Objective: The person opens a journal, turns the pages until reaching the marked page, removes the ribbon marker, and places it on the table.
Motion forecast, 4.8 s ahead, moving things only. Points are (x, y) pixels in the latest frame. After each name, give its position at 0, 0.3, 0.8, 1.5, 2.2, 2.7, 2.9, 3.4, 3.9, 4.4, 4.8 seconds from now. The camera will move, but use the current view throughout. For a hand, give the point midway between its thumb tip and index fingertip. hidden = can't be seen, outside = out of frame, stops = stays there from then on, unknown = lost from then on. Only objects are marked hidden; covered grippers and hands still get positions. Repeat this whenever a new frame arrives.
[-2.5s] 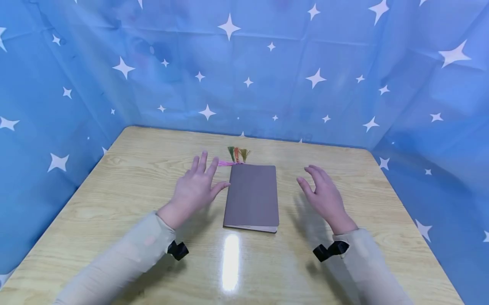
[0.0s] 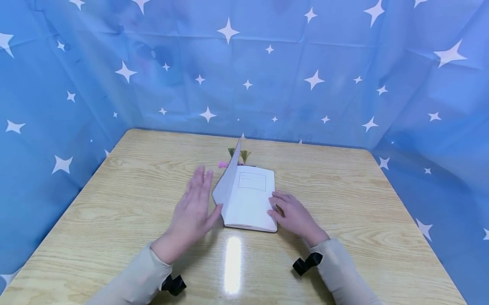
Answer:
brown-covered journal: (244, 197) (234, 195) (230, 195) stops
left hand: (221, 190) (209, 193) (212, 207) (219, 211) (224, 209) (229, 205) (229, 203) (221, 201) (219, 201) (217, 203) (217, 207)
right hand: (275, 206) (274, 207) (274, 211) (271, 213) (269, 207) (267, 199) (267, 197) (267, 195) (266, 205) (267, 213) (270, 217)

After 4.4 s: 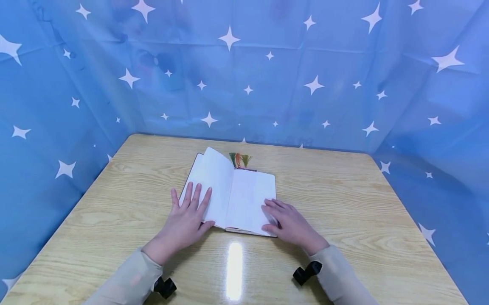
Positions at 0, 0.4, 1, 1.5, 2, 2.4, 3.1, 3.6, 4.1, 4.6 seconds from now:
red bookmark with pink tassel: (239, 226) (239, 226) (239, 226) (239, 226) (239, 226) (239, 226) (239, 226) (239, 226) (241, 197) (242, 197)
right hand: (268, 217) (271, 221) (268, 218) (264, 212) (262, 208) (260, 206) (265, 198) (263, 194) stops

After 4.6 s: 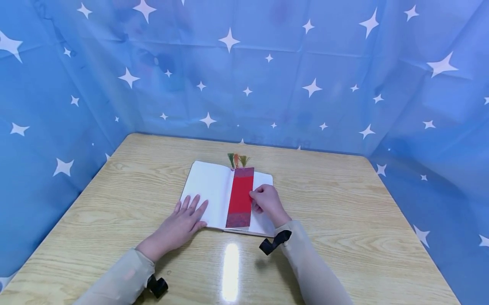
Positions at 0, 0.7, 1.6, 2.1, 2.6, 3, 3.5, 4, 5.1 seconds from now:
red bookmark with pink tassel: (241, 197) (255, 197) (284, 200) (294, 206) (295, 207) (294, 208) (294, 199) stops
right hand: (257, 195) (270, 194) (300, 201) (312, 206) (311, 208) (308, 208) (280, 216) (271, 220) (262, 212)

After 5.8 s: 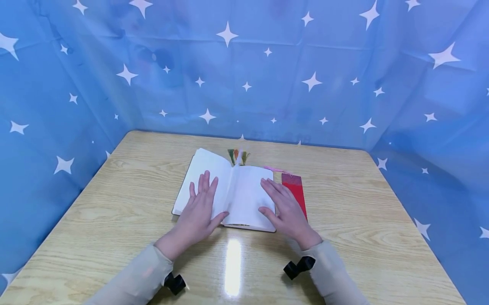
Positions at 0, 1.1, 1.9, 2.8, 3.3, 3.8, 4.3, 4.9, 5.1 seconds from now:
left hand: (226, 197) (220, 202) (220, 209) (226, 207) (229, 204) (221, 198) (211, 196) (210, 199) (214, 202)
right hand: (266, 197) (270, 214) (269, 215) (263, 205) (260, 202) (264, 198) (264, 195) (261, 195) (259, 196)

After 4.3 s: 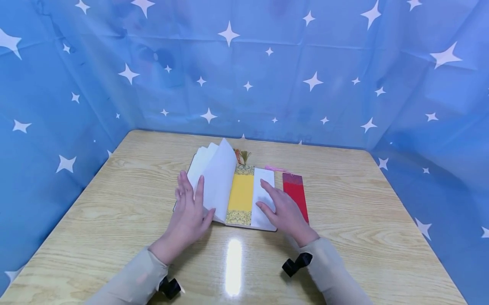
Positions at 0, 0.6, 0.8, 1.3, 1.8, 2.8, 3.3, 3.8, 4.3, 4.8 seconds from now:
yellow bookmark with green tassel: (241, 195) (241, 195) (241, 195) (241, 194) (241, 194) (251, 191) (264, 191) (279, 189) (292, 185) (309, 188)
left hand: (213, 195) (211, 198) (216, 201) (219, 208) (222, 213) (222, 213) unknown
right hand: (265, 195) (262, 194) (260, 195) (255, 197) (256, 194) (265, 187) (278, 186) (294, 183) (308, 180) (327, 183)

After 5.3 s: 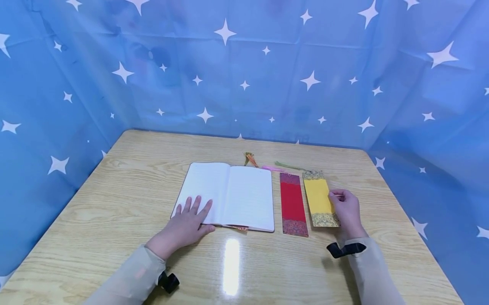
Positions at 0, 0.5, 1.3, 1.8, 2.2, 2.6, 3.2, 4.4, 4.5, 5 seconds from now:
right hand: (337, 192) (335, 201) (299, 198) (272, 210) (268, 214) (267, 210) (260, 204) (263, 203) (264, 204) (267, 208)

